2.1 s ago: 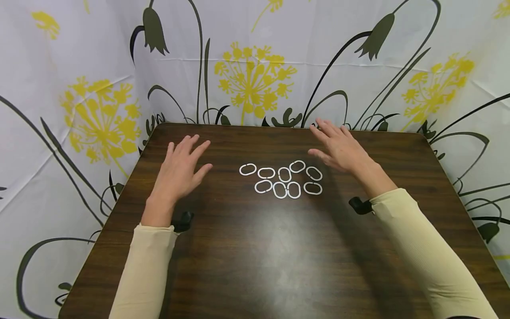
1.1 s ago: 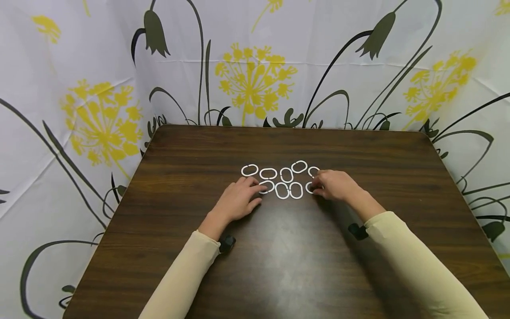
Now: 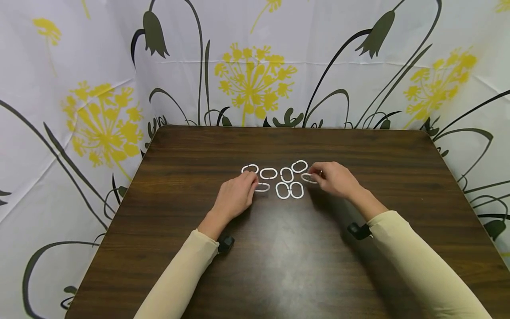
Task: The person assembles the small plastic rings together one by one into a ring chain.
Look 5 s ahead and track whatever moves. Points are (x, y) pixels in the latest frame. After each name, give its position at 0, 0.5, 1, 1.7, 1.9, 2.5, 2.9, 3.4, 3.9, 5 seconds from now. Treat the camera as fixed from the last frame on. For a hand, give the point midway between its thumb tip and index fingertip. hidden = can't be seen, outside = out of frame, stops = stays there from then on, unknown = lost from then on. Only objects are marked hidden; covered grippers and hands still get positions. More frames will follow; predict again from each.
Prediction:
white plastic ring: (261, 187) (269, 181) (275, 180) (276, 181) (276, 182) (275, 181) (270, 184) (267, 183) (264, 184) (262, 183)
white plastic ring: (310, 178) (287, 165) (279, 174) (280, 177) (281, 172) (277, 169) (274, 171) (269, 170) stops
white plastic ring: (296, 190) (296, 190) (296, 190) (296, 190) (296, 190) (296, 190) (296, 190) (298, 190) (301, 189) (285, 159)
left hand: (247, 184) (254, 178) (257, 179) (257, 180) (258, 182) (257, 177) (258, 174) (253, 174) (251, 172) (249, 172)
right hand: (300, 175) (280, 165) (272, 171) (272, 174) (274, 171) (271, 173) (269, 175) (288, 188) (294, 193) (277, 165)

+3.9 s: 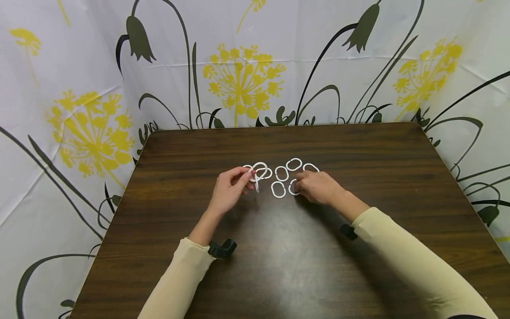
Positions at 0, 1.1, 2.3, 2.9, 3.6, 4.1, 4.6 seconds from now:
white plastic ring: (257, 184) (255, 184) (256, 185) (256, 185) (270, 184) (262, 187) (260, 188)
white plastic ring: (295, 187) (276, 158) (264, 169) (268, 165) (261, 162) (258, 164) (257, 166)
right hand: (289, 192) (269, 164) (257, 165) (262, 161) (258, 163) (256, 169) (266, 197)

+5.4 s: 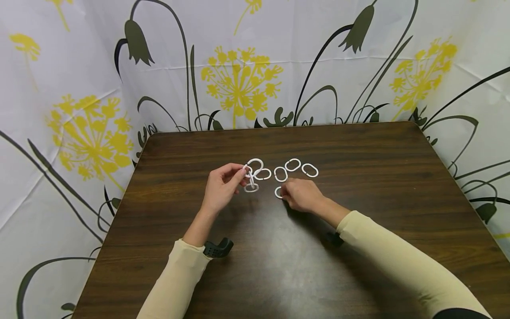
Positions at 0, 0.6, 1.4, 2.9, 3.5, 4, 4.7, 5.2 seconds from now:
white plastic ring: (254, 167) (253, 168) (256, 170) (254, 172) (253, 176) stops
white plastic ring: (281, 192) (279, 174) (259, 160) (261, 159) (255, 162) stops
white plastic ring: (280, 175) (280, 175) (280, 175) (280, 175) hidden hidden (285, 180) (290, 182)
right hand: (274, 197) (269, 175) (254, 159) (257, 161) (252, 166) (256, 169) (281, 183) (284, 186)

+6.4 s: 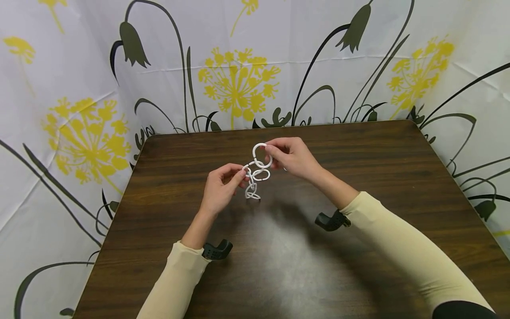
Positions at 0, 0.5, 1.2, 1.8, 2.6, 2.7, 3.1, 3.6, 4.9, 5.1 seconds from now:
white plastic ring: (253, 196) (256, 194) (256, 191) (256, 192) (262, 190) (263, 190) (257, 189) stops
white plastic ring: (262, 155) (259, 161) (260, 164) (265, 162) (255, 159) (254, 160) stops
white plastic ring: (261, 175) (261, 175) (261, 175) (261, 175) (261, 175) (261, 175) (261, 175) (261, 175) (270, 177) (276, 177)
right hand: (254, 150) (249, 156) (250, 158) (256, 157) (251, 159) (250, 160) (248, 162) (247, 170) (267, 182) (271, 182)

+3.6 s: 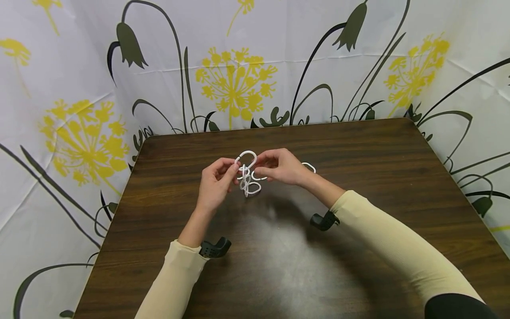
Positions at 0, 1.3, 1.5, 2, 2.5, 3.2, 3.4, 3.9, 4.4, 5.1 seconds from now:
white plastic ring: (259, 175) (268, 177) (274, 176) (275, 174) (266, 154) (254, 155) (253, 159) (255, 157) (247, 150) (243, 156)
right hand: (245, 169) (266, 181) (270, 181) (265, 177) (257, 150) (245, 148) (245, 150) (247, 149) (245, 149) (244, 156)

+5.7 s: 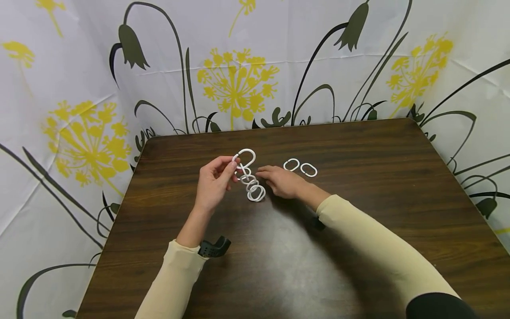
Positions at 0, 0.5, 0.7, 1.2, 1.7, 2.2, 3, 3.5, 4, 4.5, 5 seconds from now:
white plastic ring: (244, 169) (246, 173) (246, 173) (244, 173) (244, 174) (245, 173) (248, 173) (249, 172) (250, 172) (248, 172) (255, 175)
white plastic ring: hidden (247, 174) (248, 175) (266, 180) (273, 174) (267, 149) (254, 155) (255, 156) (257, 157) (254, 145) (251, 147)
right hand: (252, 177) (249, 183) (249, 183) (257, 184) (263, 172) (258, 147) (246, 149) (248, 151) (250, 152) (251, 145) (249, 149)

